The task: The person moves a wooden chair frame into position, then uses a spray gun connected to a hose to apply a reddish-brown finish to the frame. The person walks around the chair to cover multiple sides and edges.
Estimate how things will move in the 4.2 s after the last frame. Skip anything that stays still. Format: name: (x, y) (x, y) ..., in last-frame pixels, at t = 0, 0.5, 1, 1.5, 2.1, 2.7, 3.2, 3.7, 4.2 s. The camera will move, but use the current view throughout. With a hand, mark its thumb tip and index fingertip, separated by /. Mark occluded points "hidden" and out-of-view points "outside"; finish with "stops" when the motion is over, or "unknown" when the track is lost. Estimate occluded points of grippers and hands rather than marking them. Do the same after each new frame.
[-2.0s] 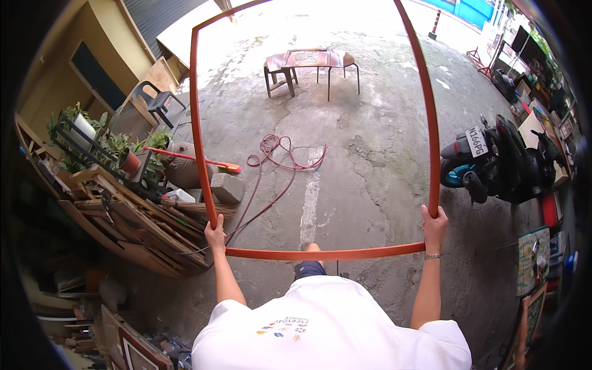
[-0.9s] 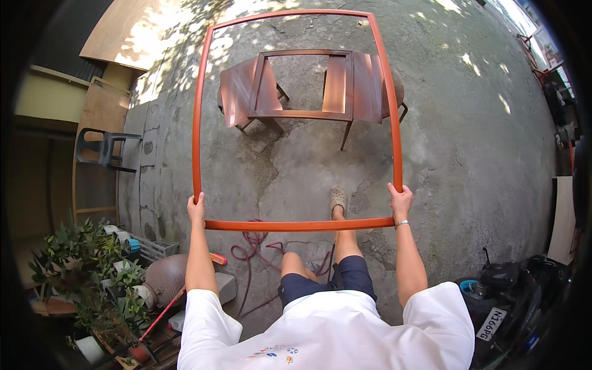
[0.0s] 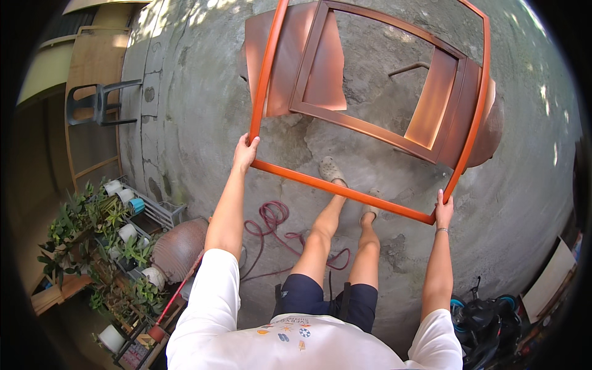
large orange wooden frame: (375, 92) (232, 302) stops
left hand: (260, 136)/(250, 133) (292, 278)/(297, 281) (352, 314)/(360, 312) (356, 342)/(361, 340) (274, 341)/(276, 338) (228, 342)/(231, 339) (194, 329)/(196, 326) (168, 326)/(163, 322) (161, 319)/(158, 317)
right hand: (444, 191)/(446, 197) (401, 229)/(406, 227) (366, 226)/(373, 220) (298, 297)/(303, 289) (281, 288)/(284, 284) (229, 308)/(232, 306) (227, 309)/(231, 308) (222, 314)/(225, 313) (237, 321)/(241, 320)

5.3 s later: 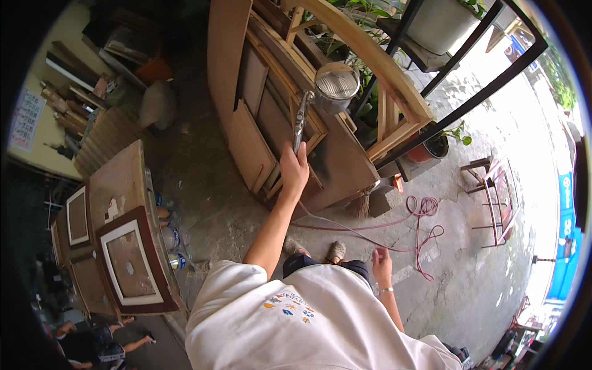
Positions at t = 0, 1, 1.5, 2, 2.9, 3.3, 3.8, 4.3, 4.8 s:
metal spray gun with cup: (319, 100) (469, 265) (491, 356) outside (509, 354) (525, 327) (537, 297) (540, 268) (534, 238)
long maroon air hose: (407, 227) (362, 269) (354, 295) (353, 304) (423, 307) (434, 302) (456, 299) (472, 281) (488, 280)
left hand: (304, 144)/(297, 150) (423, 298)/(425, 278) (372, 319)/(371, 316) (379, 324)/(373, 322) (452, 316)/(449, 315) (465, 307)/(462, 307) (483, 297)/(481, 297) (497, 276)/(494, 278) (503, 271)/(502, 272)
right hand: (372, 252)/(375, 251) (436, 279)/(441, 268) (475, 349)/(475, 347) outside (501, 355)/(498, 354) (520, 327)/(518, 326) (533, 297)/(531, 296) (535, 269)/(532, 269) (530, 239)/(527, 241)

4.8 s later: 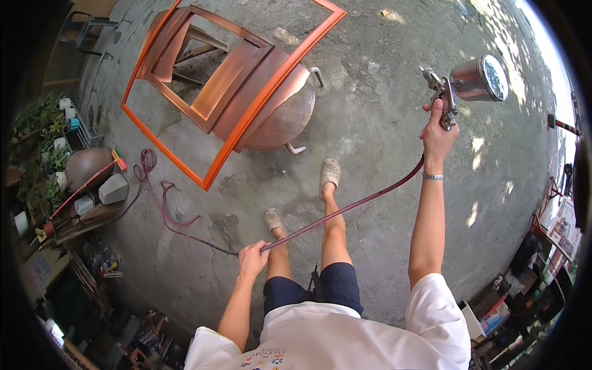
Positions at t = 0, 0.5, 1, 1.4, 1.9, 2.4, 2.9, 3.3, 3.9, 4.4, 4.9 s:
metal spray gun with cup: (458, 90) (427, 23) (371, 63) (316, 129) (256, 198) (232, 209) (306, 122) (356, 65) (398, 27) (368, 41) (300, 120)
long maroon air hose: (264, 248) (290, 223) (258, 245) (231, 274) (219, 299) (220, 300) (235, 277) (254, 251) (268, 219) (252, 240) (221, 272)
left hand: (269, 244)/(264, 248) (297, 220)/(293, 223) (264, 242)/(260, 243) (236, 268)/(233, 271) (222, 292)/(218, 295) (222, 293)/(219, 295) (241, 273)/(239, 272) (261, 247)/(258, 245) (276, 216)/(275, 214) (259, 237)/(257, 234) (226, 269)/(224, 267)
right hand: (437, 98)/(428, 104) (412, 33)/(410, 45) (357, 82)/(360, 85) (305, 154)/(310, 157) (253, 221)/(259, 218) (236, 232)/(242, 228) (296, 145)/(303, 145) (343, 83)/(347, 87) (384, 23)/(385, 35) (354, 56)/(359, 61) (291, 145)/(298, 146)

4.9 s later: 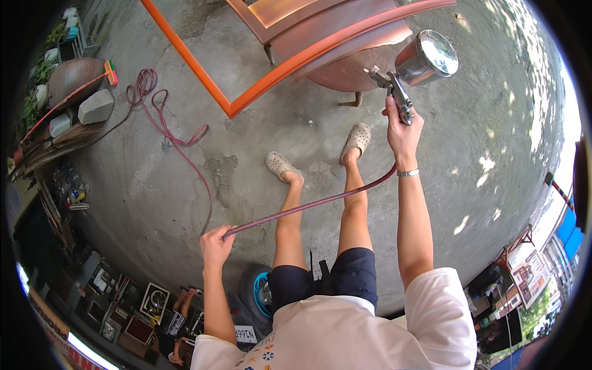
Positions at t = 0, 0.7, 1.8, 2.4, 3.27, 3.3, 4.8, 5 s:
metal spray gun with cup: (407, 76) (267, 146) (458, 35) (512, 13) (424, 16) (416, 14) (370, 13) outside
long maroon air hose: (227, 234) (200, 255) (258, 211) (311, 174) (232, 220) (228, 221) (219, 232) (241, 216)
left hand: (235, 230)/(232, 227) (205, 248)/(201, 249) (270, 207)/(265, 205) (324, 172)/(321, 167) (241, 216)/(238, 213) (236, 218)/(234, 215) (228, 222)/(224, 223) (251, 210)/(248, 208)
right hand: (388, 98)/(389, 102) (260, 180)/(270, 178) (447, 49)/(446, 64) (499, 14)/(498, 31) (414, 39)/(421, 60) (406, 42)/(413, 63) (359, 40)/(372, 59) (415, 13)/(424, 39)

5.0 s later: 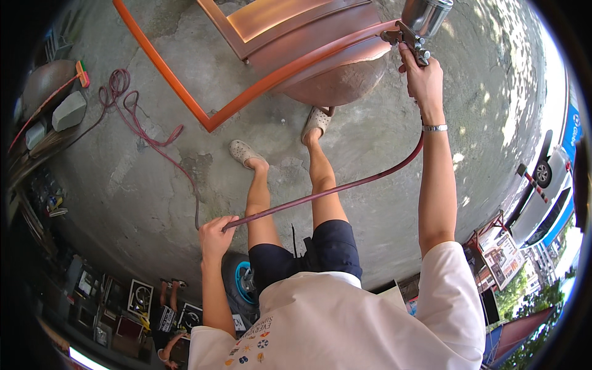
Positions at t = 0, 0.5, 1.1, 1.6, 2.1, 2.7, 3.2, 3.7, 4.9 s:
metal spray gun with cup: (416, 28) (492, 58) (462, 78) (410, 97) (332, 131) (252, 167) (310, 123) (414, 80) (447, 82)
long maroon air hose: (227, 226) (284, 193) (254, 196) (203, 225) (173, 244) (168, 257) (176, 245) (218, 215) (236, 204)
left hand: (235, 220)/(232, 218) (292, 192)/(291, 188) (262, 194)/(259, 192) (210, 222)/(208, 218) (180, 238)/(176, 239) (172, 249)/(168, 250) (184, 235)/(179, 238) (227, 211)/(224, 208) (246, 201)/(240, 201)
right hand: (401, 43)/(404, 66) (486, 49)/(476, 58) (451, 76)/(441, 76) (391, 104)/(382, 106) (310, 151)/(308, 151) (246, 191)/(250, 188) (293, 146)/(296, 149) (396, 87)/(389, 91) (427, 94)/(421, 99)

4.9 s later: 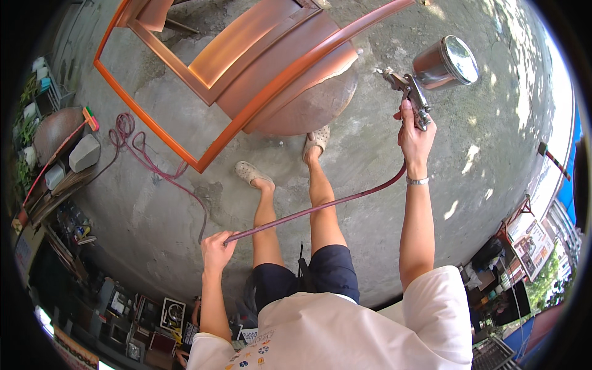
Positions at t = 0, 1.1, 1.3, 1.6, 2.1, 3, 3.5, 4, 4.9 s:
metal spray gun with cup: (426, 81) (205, 203) (208, 179) (255, 126) (376, 44) outside (347, 43) (178, 194) (65, 224)
long maroon air hose: (228, 239) (183, 265) (185, 265) (192, 263) (218, 249) (273, 224) (225, 258) (201, 280) (158, 257)
left hand: (237, 235)/(232, 235) (187, 257)/(183, 260) (189, 256)/(185, 260) (197, 253)/(193, 257) (225, 239)/(219, 245) (282, 219)/(279, 217) (232, 250)/(227, 255) (204, 274)/(202, 278) (155, 253)/(157, 258)
right hand: (402, 102)/(399, 108) (209, 234)/(217, 230) (210, 211)/(224, 213) (250, 162)/(266, 168) (359, 74)/(367, 89) (471, 2)/(473, 23) (336, 80)/(350, 94) (189, 225)/(201, 221) (85, 252)/(88, 243)

